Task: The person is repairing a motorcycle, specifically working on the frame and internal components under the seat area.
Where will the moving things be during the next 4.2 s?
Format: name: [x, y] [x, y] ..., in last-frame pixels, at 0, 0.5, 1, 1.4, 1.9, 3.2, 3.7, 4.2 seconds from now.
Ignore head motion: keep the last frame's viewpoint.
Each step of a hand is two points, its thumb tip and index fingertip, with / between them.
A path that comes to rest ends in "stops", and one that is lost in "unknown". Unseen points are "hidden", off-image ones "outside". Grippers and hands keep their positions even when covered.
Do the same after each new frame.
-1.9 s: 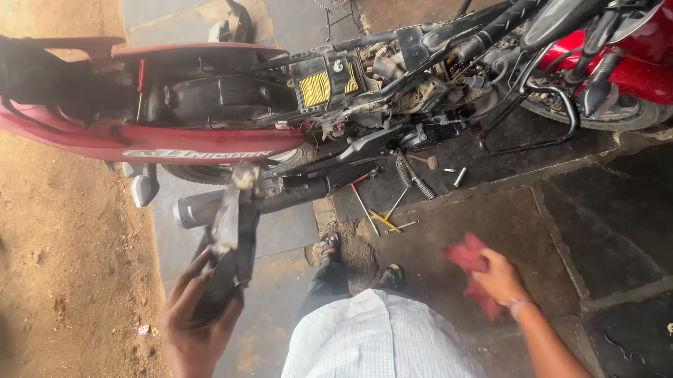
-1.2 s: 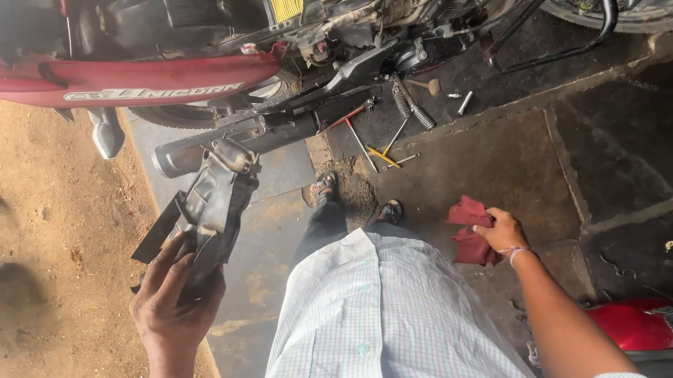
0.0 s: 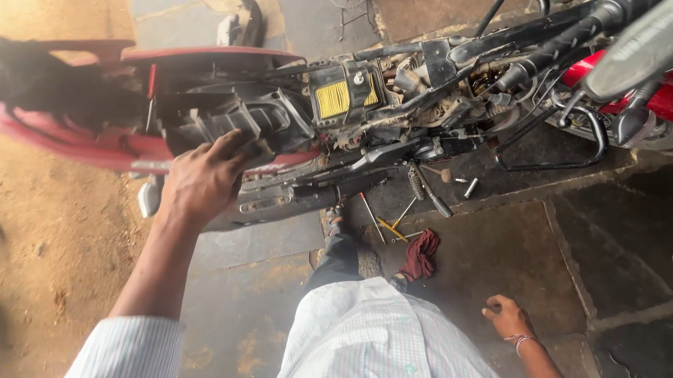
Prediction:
black plastic air filter cover: [242, 126] [274, 79] [292, 81] [299, 78] [298, 77] [295, 78] [304, 80] [311, 83]
left hand: [236, 167]/[260, 145] [271, 114]/[279, 108] [279, 117]/[284, 107] [280, 116]/[288, 106] [287, 115]/[293, 108] [295, 98]/[287, 68] [297, 95]/[292, 76] [302, 92]/[301, 81]
right hand: [484, 310]/[489, 301] [438, 273]/[445, 268] [423, 266]/[431, 259] [430, 255]/[438, 250] [412, 227]/[420, 220] [347, 113]/[374, 100] [343, 107]/[358, 98] [354, 107]/[366, 96]

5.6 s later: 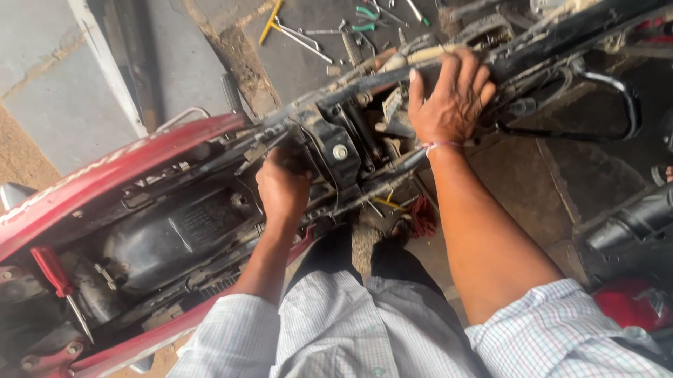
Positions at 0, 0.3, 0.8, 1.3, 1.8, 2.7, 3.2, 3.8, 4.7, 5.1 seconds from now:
black plastic air filter cover: [303, 163] [303, 165] [280, 172] [285, 170] [291, 168] [298, 171] [299, 175] [302, 175] [301, 177] [286, 178]
left hand: [305, 170]/[291, 150] [304, 176]/[291, 155] [259, 200]/[207, 186] [263, 194]/[258, 190] [270, 192]/[267, 187] [298, 188]/[292, 154] [287, 203]/[287, 164] [296, 195]/[295, 157] [292, 196]/[286, 163] [276, 198]/[262, 169]
right hand: [414, 77]/[440, 60] [410, 79]/[438, 58] [406, 85]/[430, 67] [401, 87]/[423, 68] [401, 83]/[425, 64] [409, 84]/[435, 64] [413, 90]/[440, 69] [409, 89]/[440, 68] [385, 111]/[418, 75] [355, 159]/[343, 77]

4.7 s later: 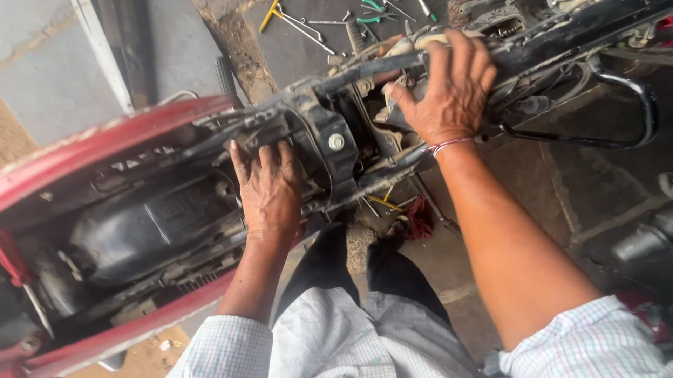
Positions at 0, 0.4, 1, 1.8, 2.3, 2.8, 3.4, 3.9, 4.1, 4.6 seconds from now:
black plastic air filter cover: [292, 153] [275, 153] [280, 155] [282, 147] [277, 149] [268, 150] [271, 150] [253, 159] stops
left hand: [282, 175]/[276, 137] [263, 176]/[248, 142] [262, 165]/[260, 143] [263, 167]/[261, 143] [267, 185]/[257, 142] [224, 145]/[226, 130] [221, 150]/[223, 139] [231, 205]/[195, 182] [227, 200]/[205, 178] [211, 148]/[182, 120]
right hand: [390, 86]/[431, 44] [353, 139]/[345, 42] [356, 144]/[334, 51] [357, 144]/[334, 52] [358, 138]/[327, 50] [355, 133]/[328, 49] [354, 136]/[329, 49] [357, 130]/[327, 47] [356, 130]/[326, 47] [357, 125]/[322, 48]

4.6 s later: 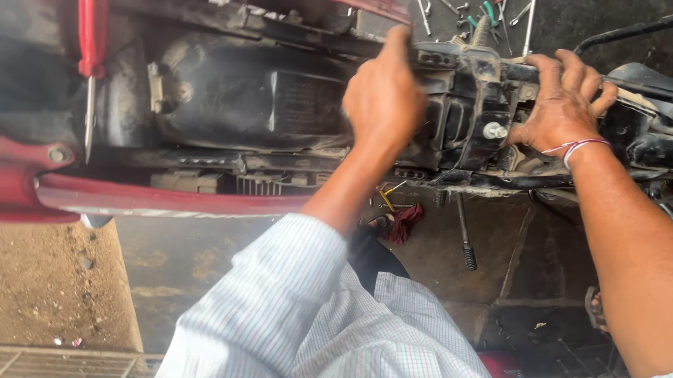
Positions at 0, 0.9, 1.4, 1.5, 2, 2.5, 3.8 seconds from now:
black plastic air filter cover: [433, 116] [408, 133] [372, 117] [370, 112] [376, 109] [368, 107] [429, 117]
left hand: [400, 80]/[400, 33] [379, 100]/[345, 76] [412, 165]/[372, 114] [417, 170]/[377, 118] [405, 184]/[374, 121] [396, 178]/[378, 126] [406, 114]/[420, 75]
right hand: [499, 145]/[530, 59] [504, 142]/[529, 53] [502, 131]/[509, 35] [498, 128]/[506, 35] [513, 138]/[510, 68] [512, 135]/[512, 76] [512, 144]/[518, 98]

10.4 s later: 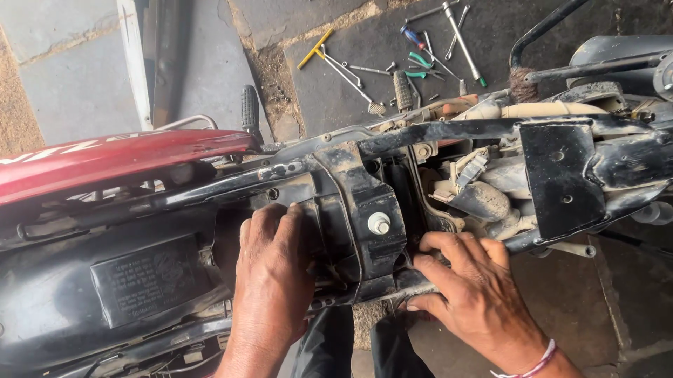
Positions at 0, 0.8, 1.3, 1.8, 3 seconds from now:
black plastic air filter cover: [316, 233] [314, 231] [314, 233] [307, 245] [310, 233]
left hand: [304, 266]/[296, 200] [293, 263]/[297, 208] [303, 270]/[309, 222] [342, 276]/[307, 210] [324, 274]/[294, 207]
right hand: [412, 310]/[418, 262] [415, 246]/[434, 229] [431, 230]/[437, 230] [409, 203]/[443, 226] [436, 186]/[441, 204]

